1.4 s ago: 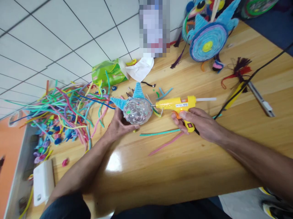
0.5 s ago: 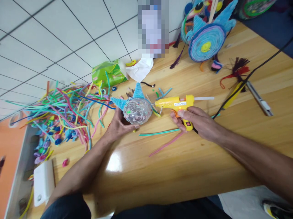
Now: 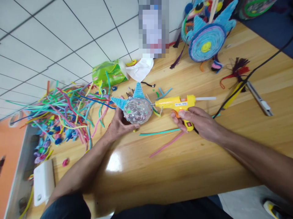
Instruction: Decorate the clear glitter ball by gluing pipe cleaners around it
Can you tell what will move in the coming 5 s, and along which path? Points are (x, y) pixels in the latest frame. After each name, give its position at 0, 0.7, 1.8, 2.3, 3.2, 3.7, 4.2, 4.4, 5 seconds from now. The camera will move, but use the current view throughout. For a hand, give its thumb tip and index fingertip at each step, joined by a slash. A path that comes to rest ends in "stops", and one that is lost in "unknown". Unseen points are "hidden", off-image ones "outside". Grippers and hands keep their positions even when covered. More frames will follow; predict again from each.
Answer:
clear glitter ball with blue ears: (137, 111) (138, 110) (138, 111) (139, 109) (141, 106) stops
yellow hot glue gun: (180, 104) (180, 104) (181, 105) (186, 122) (149, 140) (152, 137) stops
right hand: (175, 111)/(174, 119) (174, 112)/(175, 120) (176, 112)/(177, 121) (176, 135)/(174, 128) (149, 149)/(150, 143) (154, 145)/(152, 140) (154, 142)/(149, 137) stops

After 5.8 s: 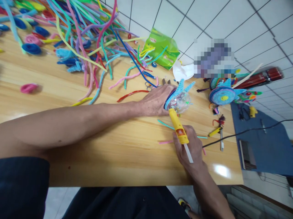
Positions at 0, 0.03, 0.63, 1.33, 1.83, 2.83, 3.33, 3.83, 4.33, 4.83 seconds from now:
yellow hot glue gun: (179, 127) (179, 127) (182, 128) (220, 111) (217, 110) (212, 109) stops
pink pipe cleaner: (169, 142) (169, 142) (169, 142) (169, 142) (169, 142) (188, 126) (179, 111) stops
left hand: (175, 115)/(177, 92) (175, 115)/(177, 92) (174, 115)/(177, 92) (172, 116)/(176, 90) (174, 117)/(176, 90) (175, 117)/(177, 91) (175, 114)/(179, 92) (176, 113)/(179, 91) (172, 113)/(179, 91) (168, 105)/(177, 91)
right hand: (176, 133)/(176, 128) (176, 133)/(176, 128) (178, 134)/(178, 129) (217, 113)/(211, 113) unknown

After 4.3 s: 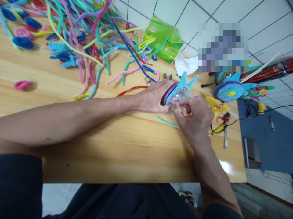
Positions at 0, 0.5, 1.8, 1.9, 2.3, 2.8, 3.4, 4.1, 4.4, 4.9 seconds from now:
left hand: (173, 110)/(181, 87) (169, 102)/(179, 86) (169, 103)/(178, 86) (168, 102)/(178, 86) (169, 102)/(176, 86) stops
right hand: (177, 103)/(178, 109) (177, 103)/(178, 108) (187, 105)/(187, 106) (188, 105)/(188, 106) (190, 106)/(190, 108) (192, 105)/(192, 105) (193, 107)/(189, 104) (192, 107)/(184, 106) (193, 106)/(185, 106) (189, 104)/(187, 105)

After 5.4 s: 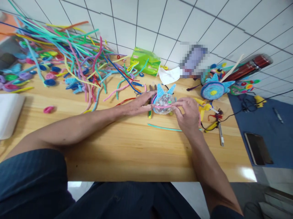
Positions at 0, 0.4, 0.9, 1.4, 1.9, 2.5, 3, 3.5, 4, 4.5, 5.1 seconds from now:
left hand: (156, 107)/(160, 95) (155, 107)/(159, 94) (155, 107)/(160, 95) (155, 107)/(161, 94) (155, 107)/(161, 94) (155, 107)/(161, 94) (162, 108)/(159, 100) (162, 113)/(159, 100) (163, 109)/(159, 100) (162, 109)/(158, 100) (161, 113)/(159, 99)
right hand: (172, 106)/(171, 106) (171, 109)/(169, 106) (172, 108)/(169, 110) (171, 105)/(169, 107) (168, 107)/(168, 108) (168, 107)/(167, 108) (168, 107)/(165, 107) (169, 107)/(167, 109) (169, 107)/(166, 109) (170, 107)/(166, 109) (172, 108)/(169, 109)

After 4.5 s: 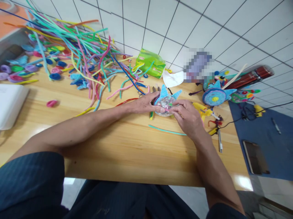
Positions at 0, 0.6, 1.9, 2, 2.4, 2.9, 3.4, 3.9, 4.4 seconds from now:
right hand: (173, 110)/(169, 112) (174, 111)/(172, 112) (172, 111)/(169, 111) (173, 111)/(170, 112) (175, 112)/(174, 113) (175, 112)/(175, 113) (174, 112)/(174, 113) stops

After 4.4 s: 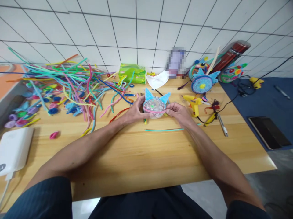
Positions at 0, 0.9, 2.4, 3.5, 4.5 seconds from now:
pink pipe cleaner: (160, 113) (160, 114) (161, 113) (160, 116) (161, 104)
left hand: (154, 118)/(152, 98) (152, 120)/(152, 99) (153, 111)/(153, 96) (153, 116)/(151, 98) (151, 113)/(150, 95)

